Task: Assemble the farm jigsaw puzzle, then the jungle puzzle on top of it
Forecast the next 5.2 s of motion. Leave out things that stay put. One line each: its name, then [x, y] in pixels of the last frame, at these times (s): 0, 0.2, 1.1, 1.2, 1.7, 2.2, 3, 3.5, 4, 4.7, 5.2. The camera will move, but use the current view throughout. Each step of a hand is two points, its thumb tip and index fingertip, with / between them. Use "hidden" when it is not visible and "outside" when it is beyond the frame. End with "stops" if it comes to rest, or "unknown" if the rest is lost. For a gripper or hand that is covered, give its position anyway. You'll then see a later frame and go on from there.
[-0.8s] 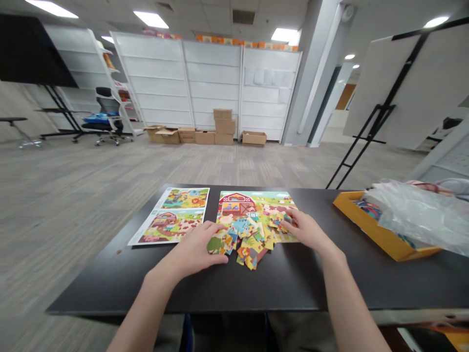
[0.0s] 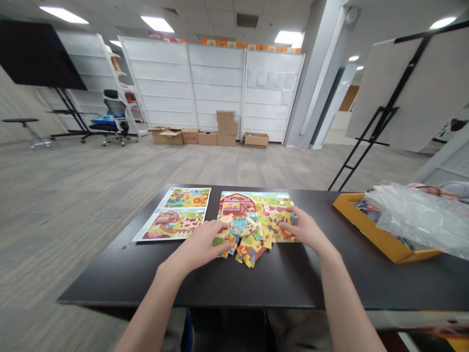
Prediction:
bunch of yellow and orange puzzle pieces: [281, 222] [313, 225] [326, 235] stops
bunch of cream and green puzzle pieces: hidden hidden hidden [226, 242] [224, 236] [216, 236] [209, 241] [211, 244] [215, 245] stops
bunch of blue and green puzzle pieces: [243, 227] [243, 227] [243, 227] [243, 227] [243, 227] [243, 227] [238, 228] [285, 216] [300, 233] [306, 239] [306, 239]
left hand: [233, 244]/[230, 231] [232, 241]/[230, 227] [224, 247]/[231, 219] [225, 248]/[232, 222] [229, 234]/[229, 220] [224, 226]/[222, 222] [216, 231]/[212, 223] [217, 234]/[215, 226] [223, 236]/[221, 225] [225, 240]/[226, 228] [225, 240]/[226, 228]
right hand: [281, 222]/[281, 212] [311, 218]/[311, 213] [298, 212]/[296, 207] [289, 213]/[286, 209] [260, 222]/[258, 216] [252, 218]/[254, 214] [242, 235]/[242, 223] [282, 219]/[286, 210] [302, 230]/[299, 223] [256, 241]/[257, 228] [262, 235]/[261, 224]

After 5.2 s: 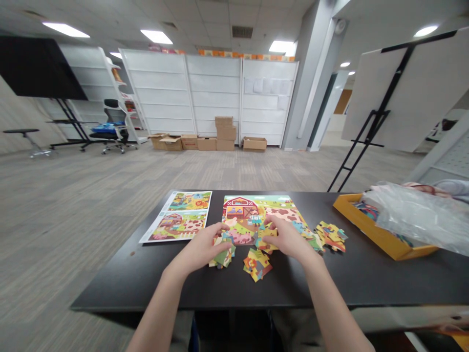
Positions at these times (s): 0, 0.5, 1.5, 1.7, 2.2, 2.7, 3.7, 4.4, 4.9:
bunch of cream and green puzzle pieces: [223, 250] [225, 248] [233, 247] [224, 256] [222, 268] stops
bunch of yellow and blue puzzle pieces: [266, 240] [280, 237] hidden hidden [281, 241] stops
green and cream corner puzzle piece: hidden hidden [246, 227] [249, 229] [257, 231] [245, 228] [240, 223] [231, 200] [231, 199]
left hand: [231, 243]/[232, 232] [232, 239]/[231, 228] [235, 247]/[239, 228] [227, 247]/[237, 238] [230, 260]/[238, 251] [244, 244]/[244, 233] [242, 235]/[241, 214] [230, 205]/[230, 201] [230, 203]/[229, 199]
right hand: [266, 237]/[265, 226] [274, 231]/[274, 225] [252, 228]/[252, 220] [256, 224]/[253, 219] [257, 221]/[252, 220] [251, 224]/[250, 220] [247, 228]/[253, 220] [258, 213]/[258, 213] [258, 215]/[257, 215]

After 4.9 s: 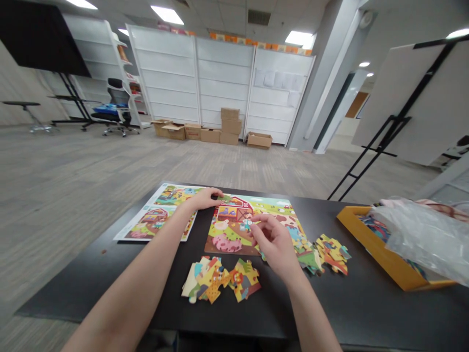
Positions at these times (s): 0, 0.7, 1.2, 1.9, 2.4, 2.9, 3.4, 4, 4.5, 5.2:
green corner puzzle piece: [307, 260] [307, 260] [307, 260] [307, 265] [280, 282] [261, 240] [286, 208] stops
small cluster of orange puzzle pieces: [215, 282] [215, 282] [220, 268] [196, 243] [179, 254] stops
left hand: [223, 203]/[223, 199] [221, 264]/[226, 240] [214, 287]/[228, 257] [192, 254]/[205, 233] [264, 254]/[263, 243] [256, 237]/[250, 228] [237, 224]/[239, 222] [229, 220]/[233, 220] [224, 216]/[227, 216] [215, 224]/[218, 221]
right hand: [250, 225]/[250, 224] [283, 217]/[281, 215] [313, 255]/[315, 247] [317, 276]/[313, 255] [298, 298]/[284, 260] [268, 232]/[270, 223] [286, 204]/[288, 201] [281, 208]/[284, 206] stops

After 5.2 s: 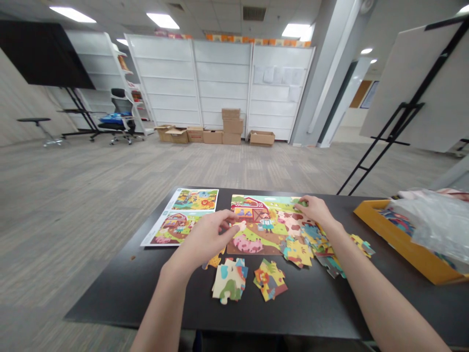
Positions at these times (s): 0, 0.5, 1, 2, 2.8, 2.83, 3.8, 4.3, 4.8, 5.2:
bunch of yellow and orange puzzle pieces: [360, 245] [360, 245] [360, 245] [366, 245] [348, 228] stops
bunch of yellow and blue puzzle pieces: [298, 251] [298, 251] [298, 251] [298, 251] [298, 251] [298, 251] [298, 251] [295, 250] [292, 247] [311, 248]
orange and yellow puzzle piece: hidden hidden hidden [350, 251] [347, 248] [347, 248] [350, 248] [296, 245] [258, 233] [257, 236]
left hand: [239, 226]/[239, 222] [216, 246]/[215, 233] [237, 244]/[233, 236] [254, 230]/[254, 229] [256, 231]/[255, 231] [256, 231]/[255, 231] [248, 230]/[248, 230] [284, 238]/[279, 222] [264, 234]/[261, 231] [262, 236]/[262, 234]
right hand: [296, 204]/[299, 203] [297, 202]/[301, 201] [342, 203]/[340, 205] [354, 237]/[356, 225] [347, 224]/[352, 220] [348, 225]/[352, 222] [349, 255]/[354, 242] [300, 263]/[287, 230] [278, 252]/[280, 232] [299, 250]/[295, 241]

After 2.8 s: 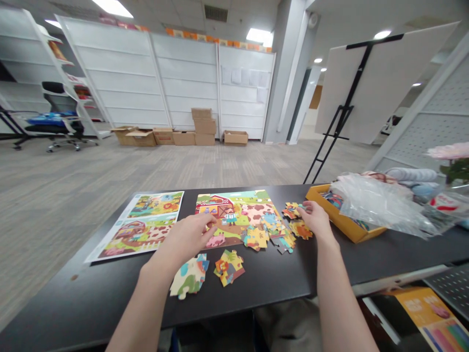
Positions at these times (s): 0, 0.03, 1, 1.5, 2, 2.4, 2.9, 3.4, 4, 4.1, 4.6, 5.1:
bunch of yellow and blue puzzle pieces: [255, 238] [255, 238] [255, 238] [251, 236] [246, 234] [261, 232] [284, 241] [289, 260] stops
orange and yellow puzzle piece: [300, 229] [300, 229] [302, 228] [249, 232] [217, 227] [217, 230] [219, 229] [224, 228] [243, 228] [253, 219] [277, 221] [282, 229]
left hand: [215, 226]/[216, 226] [215, 226]/[216, 226] [206, 225]/[209, 226] [235, 227]/[235, 214] [221, 227]/[221, 225] [220, 229]/[222, 227] [220, 228]/[223, 229] [222, 228]/[223, 230] [239, 234]/[239, 223] [237, 232]/[239, 220] [230, 230]/[234, 220] [229, 231]/[232, 222]
right hand: [299, 208]/[303, 205] [299, 209]/[304, 206] [301, 234]/[305, 223] [251, 247]/[241, 220] [239, 242]/[242, 224] [259, 237]/[256, 230] [281, 241]/[276, 234] [281, 251]/[276, 239] [249, 226]/[249, 217] [257, 220]/[258, 213] [280, 224]/[278, 216] [291, 228]/[286, 224]

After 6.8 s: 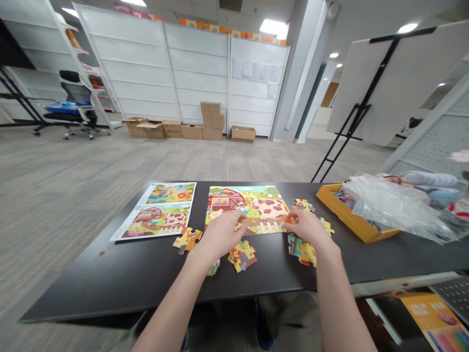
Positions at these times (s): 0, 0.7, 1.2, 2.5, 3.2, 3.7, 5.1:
left hand: [244, 225]/[247, 222] [244, 225]/[246, 221] [241, 224]/[243, 220] [194, 251]/[199, 237] [222, 223]/[220, 226] [231, 225]/[230, 226] [272, 266]/[271, 252]
right hand: [285, 223]/[287, 220] [285, 223]/[288, 219] [285, 223]/[288, 218] [320, 211]/[314, 210] [313, 224]/[323, 222] [323, 234]/[330, 234] [317, 231]/[321, 227]

